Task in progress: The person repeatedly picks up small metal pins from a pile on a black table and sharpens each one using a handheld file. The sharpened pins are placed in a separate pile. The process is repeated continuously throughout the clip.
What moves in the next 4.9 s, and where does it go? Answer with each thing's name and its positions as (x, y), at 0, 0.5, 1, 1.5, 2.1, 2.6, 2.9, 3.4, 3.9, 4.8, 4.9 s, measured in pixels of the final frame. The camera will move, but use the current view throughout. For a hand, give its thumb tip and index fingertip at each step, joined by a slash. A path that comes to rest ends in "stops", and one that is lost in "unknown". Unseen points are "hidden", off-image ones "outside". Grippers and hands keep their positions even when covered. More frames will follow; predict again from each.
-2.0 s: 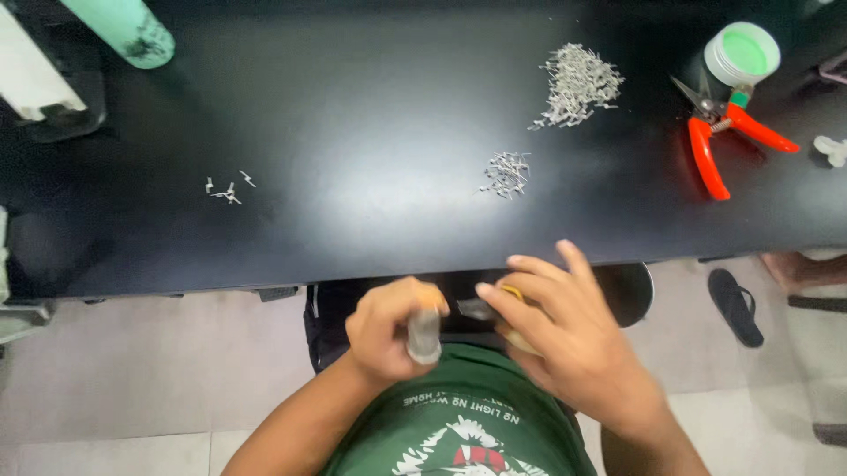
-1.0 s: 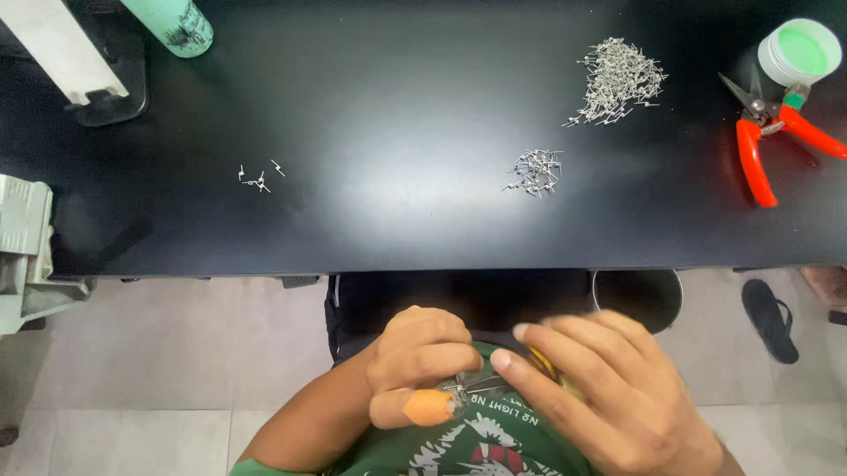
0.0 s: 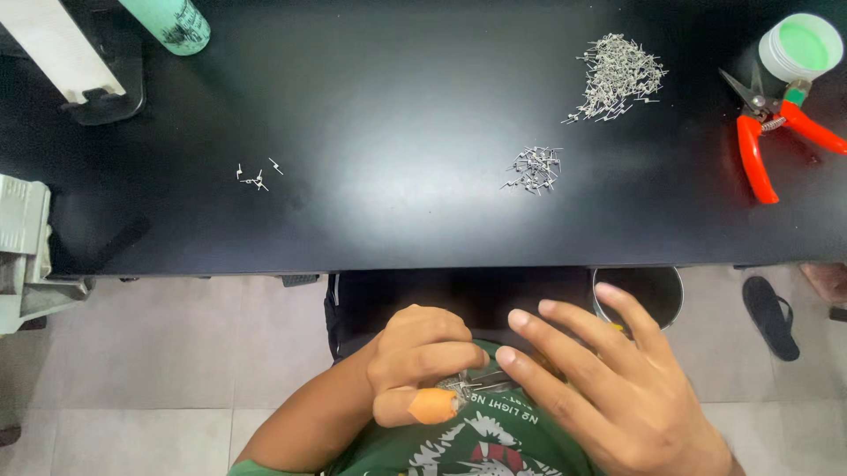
yellow-handled metal hand tool: (523, 372) (516, 368) (650, 332) (582, 149) (581, 141) (592, 134) (576, 124) (589, 138) (643, 148) (576, 301) (572, 303)
green-handled pin holder: hidden hidden hidden (251, 198) (431, 244) (426, 238) (427, 238) (427, 239) (434, 251) (473, 319) (464, 316)
left hand: (441, 399)/(438, 395) (441, 390)/(443, 396) (414, 325)/(401, 308) (267, 182)/(249, 145) (455, 238)/(458, 207) (448, 229)/(447, 200) (450, 231)/(454, 198) (448, 235)/(455, 199) (461, 236)/(468, 211) (489, 325)/(520, 295) (497, 319)/(520, 301)
right hand: (533, 393)/(508, 355) (541, 386)/(515, 346) (610, 286)/(621, 261) (576, 172)/(571, 141) (568, 172)/(566, 132) (563, 166)/(572, 121) (563, 155)/(561, 124) (574, 169)/(568, 133) (569, 169)/(599, 126) (514, 308)/(543, 280) (512, 308)/(548, 274)

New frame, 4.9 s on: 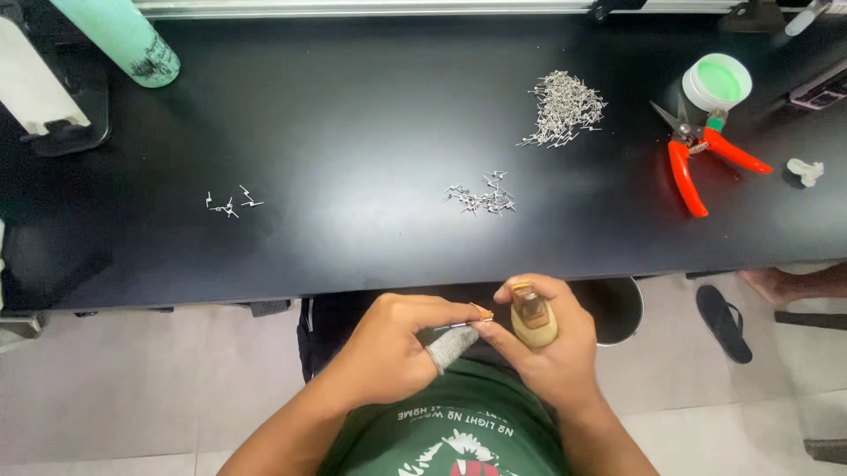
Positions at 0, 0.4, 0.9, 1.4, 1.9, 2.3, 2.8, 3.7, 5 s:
yellow-handled metal hand tool: (533, 316) (492, 338) (481, 337) stops
green-handled pin holder: (434, 333) (408, 308) (409, 313) hidden hidden hidden (403, 301) (403, 303) hidden
small metal pin: (474, 321) (446, 282) (450, 288) (453, 272) (449, 282) (449, 278) (442, 278) (443, 282) hidden
left hand: (465, 334)/(486, 317) (438, 309)/(454, 282) (439, 314)/(458, 283) (405, 291)/(442, 271) (396, 308)/(441, 278) (416, 302)/(439, 277) (404, 317)/(443, 280) (406, 316)/(442, 283) (436, 298)/(440, 294)
right hand: (479, 324)/(510, 290) (469, 350)/(476, 300) (463, 349)/(468, 300) (463, 345)/(470, 296) (466, 351)/(468, 300) (463, 347)/(467, 296) (466, 348)/(464, 300) stops

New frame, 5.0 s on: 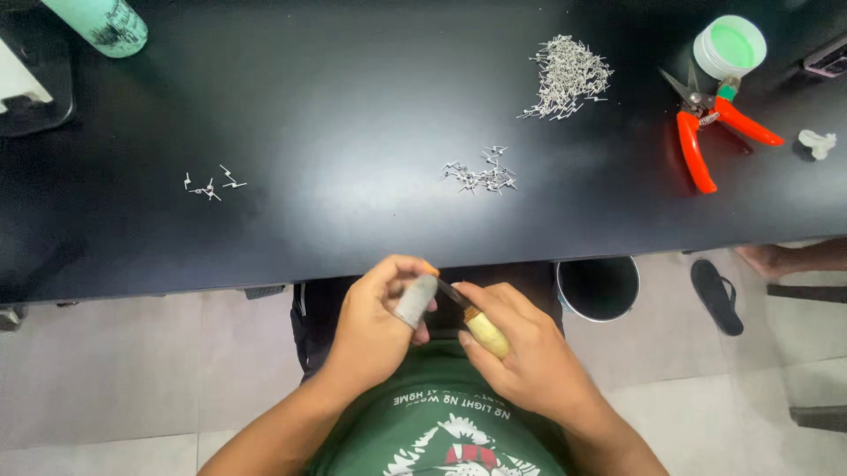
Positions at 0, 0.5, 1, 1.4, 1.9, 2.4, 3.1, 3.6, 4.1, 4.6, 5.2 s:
yellow-handled metal hand tool: (480, 325) (478, 329) (503, 367) (498, 375) (489, 375) (478, 378) (588, 192) (573, 192) stops
green-handled pin holder: hidden hidden hidden hidden hidden hidden (412, 290) (427, 306) (413, 294) (428, 304) (434, 306)
red-handled snips: (707, 119) (707, 119) (707, 119) (707, 119) (707, 119) (707, 119) (707, 119) (681, 132) (675, 134) (509, 298) (477, 299)
left hand: (432, 284)/(436, 279) (425, 294)/(425, 279) (414, 387)/(403, 400) (410, 391)/(406, 400) (413, 377)/(395, 402) (421, 374)/(406, 394) (412, 238)/(427, 241) (416, 248)/(422, 238) (412, 259)/(406, 228) (426, 247)/(434, 243) (439, 260)/(445, 250)
right hand: (465, 335)/(456, 288) (472, 329)/(461, 282) (514, 365)/(477, 358) (498, 373)/(466, 364) (507, 381)/(474, 353) (511, 388)/(475, 355) (607, 191)/(597, 141) (664, 154)/(696, 109) (641, 152)/(686, 113) (497, 334)/(518, 248) (471, 325)/(482, 255)

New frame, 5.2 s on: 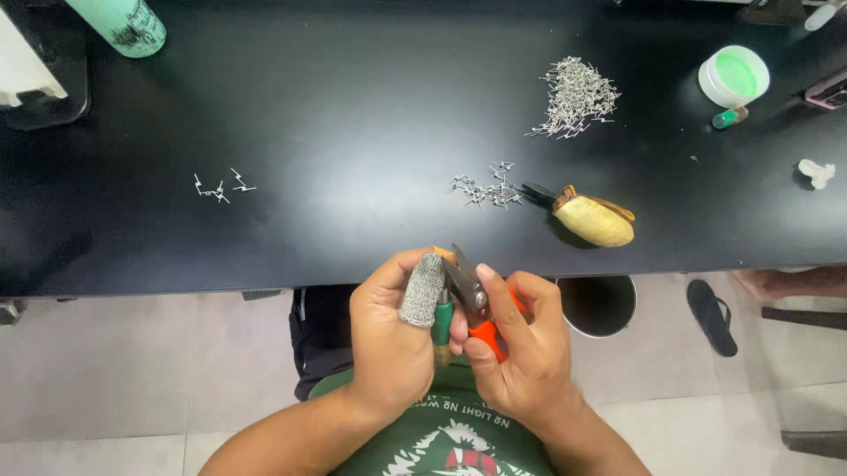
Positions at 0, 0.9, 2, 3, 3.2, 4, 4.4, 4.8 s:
yellow-handled metal hand tool: (585, 217) (585, 217) (541, 154) (478, 170) (474, 166) (565, 259) (561, 282) (509, 326)
green-handled pin holder: (442, 323) (403, 303) (266, 218) (402, 243) (402, 243) (454, 298) (461, 312) (423, 292)
red-handled snips: (484, 317) (645, 273) (691, 188) stops
small metal pin: hidden hidden hidden hidden hidden (501, 265) (498, 293) (464, 266)
left hand: (448, 277)/(456, 268) (407, 246)/(418, 247) (287, 196)/(289, 167) (424, 236)/(431, 207) (424, 237)/(429, 207) (479, 282)/(497, 270) (447, 320)/(498, 285) (464, 288)/(469, 264)
right hand: (478, 343)/(490, 273) (631, 296)/(666, 221) (534, 175)/(524, 152) (474, 195)/(472, 176) (465, 192)/(464, 169) (511, 274)/(535, 239) (506, 290)/(530, 269) (485, 337)/(494, 275)

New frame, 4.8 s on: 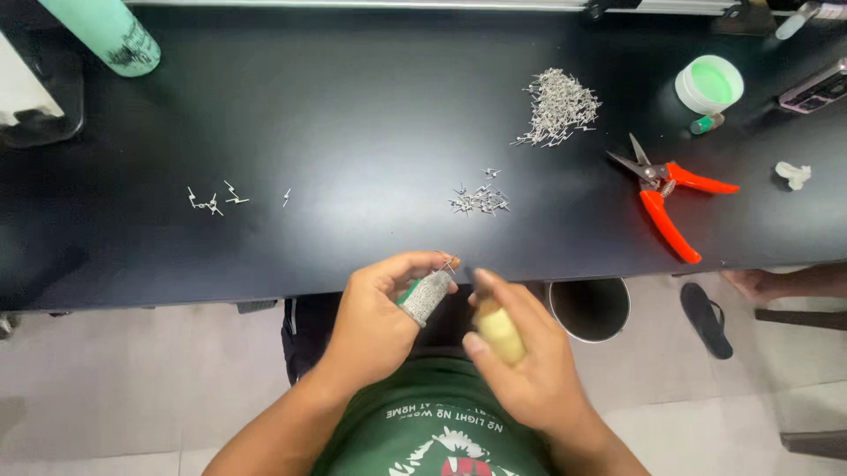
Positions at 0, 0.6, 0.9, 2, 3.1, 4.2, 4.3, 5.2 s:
yellow-handled metal hand tool: (494, 325) (481, 333) (482, 334) (477, 335) (477, 342) (483, 341) (483, 340) (476, 345)
green-handled pin holder: (409, 294) (406, 302) (408, 302) hidden hidden hidden hidden (417, 337)
small metal pin: (449, 267) (446, 274) (450, 275) (443, 272) (443, 284) (436, 282) (436, 282) hidden
left hand: (449, 289)/(453, 266) (437, 305)/(454, 273) (434, 304)/(452, 268) (402, 293)/(434, 271) (440, 305)/(449, 298) (399, 309)/(434, 288) (400, 310)/(436, 287) (428, 296)/(432, 300)
right hand: (471, 336)/(478, 276) (459, 340)/(464, 291) (462, 341)/(467, 292) (459, 344)/(459, 292) (460, 348)/(460, 298) (464, 352)/(459, 300) (464, 354)/(459, 300) (460, 355)/(454, 305)

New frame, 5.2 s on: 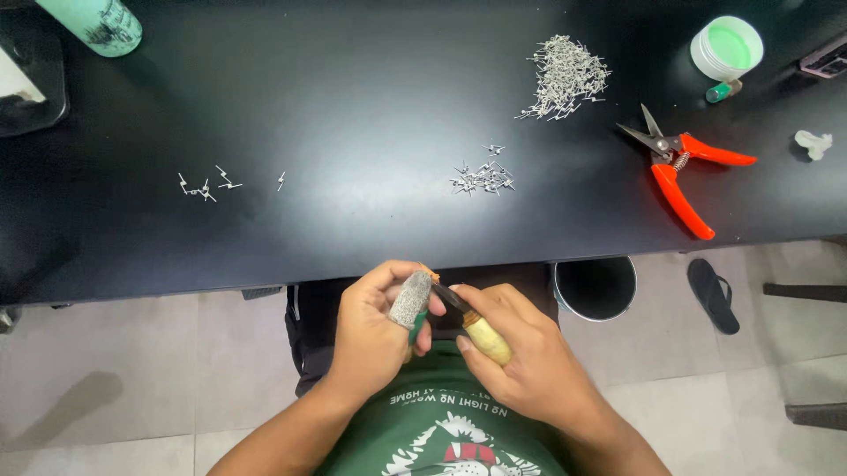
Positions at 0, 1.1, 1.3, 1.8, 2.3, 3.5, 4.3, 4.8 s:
yellow-handled metal hand tool: (479, 329) (507, 367) (505, 366) (474, 365) (616, 188) (586, 190) (482, 319) (483, 324)
green-handled pin holder: (418, 323) hidden hidden hidden (246, 244) hidden (399, 293) (405, 297)
small metal pin: hidden (427, 402) (425, 397) (423, 386) hidden hidden hidden hidden
left hand: (429, 280)/(434, 284) (416, 389)/(407, 404) (411, 401)/(408, 400) (411, 370)/(403, 387) (257, 214)/(250, 185) (423, 274)/(425, 255) (438, 289)/(446, 263) (436, 297)/(452, 267)
right hand: (462, 340)/(456, 289) (508, 356)/(469, 361) (506, 371)/(474, 362) (490, 364)/(458, 346) (560, 199)/(607, 135) (525, 202)/(553, 170) (462, 333)/(467, 272) (462, 331)/(465, 281)

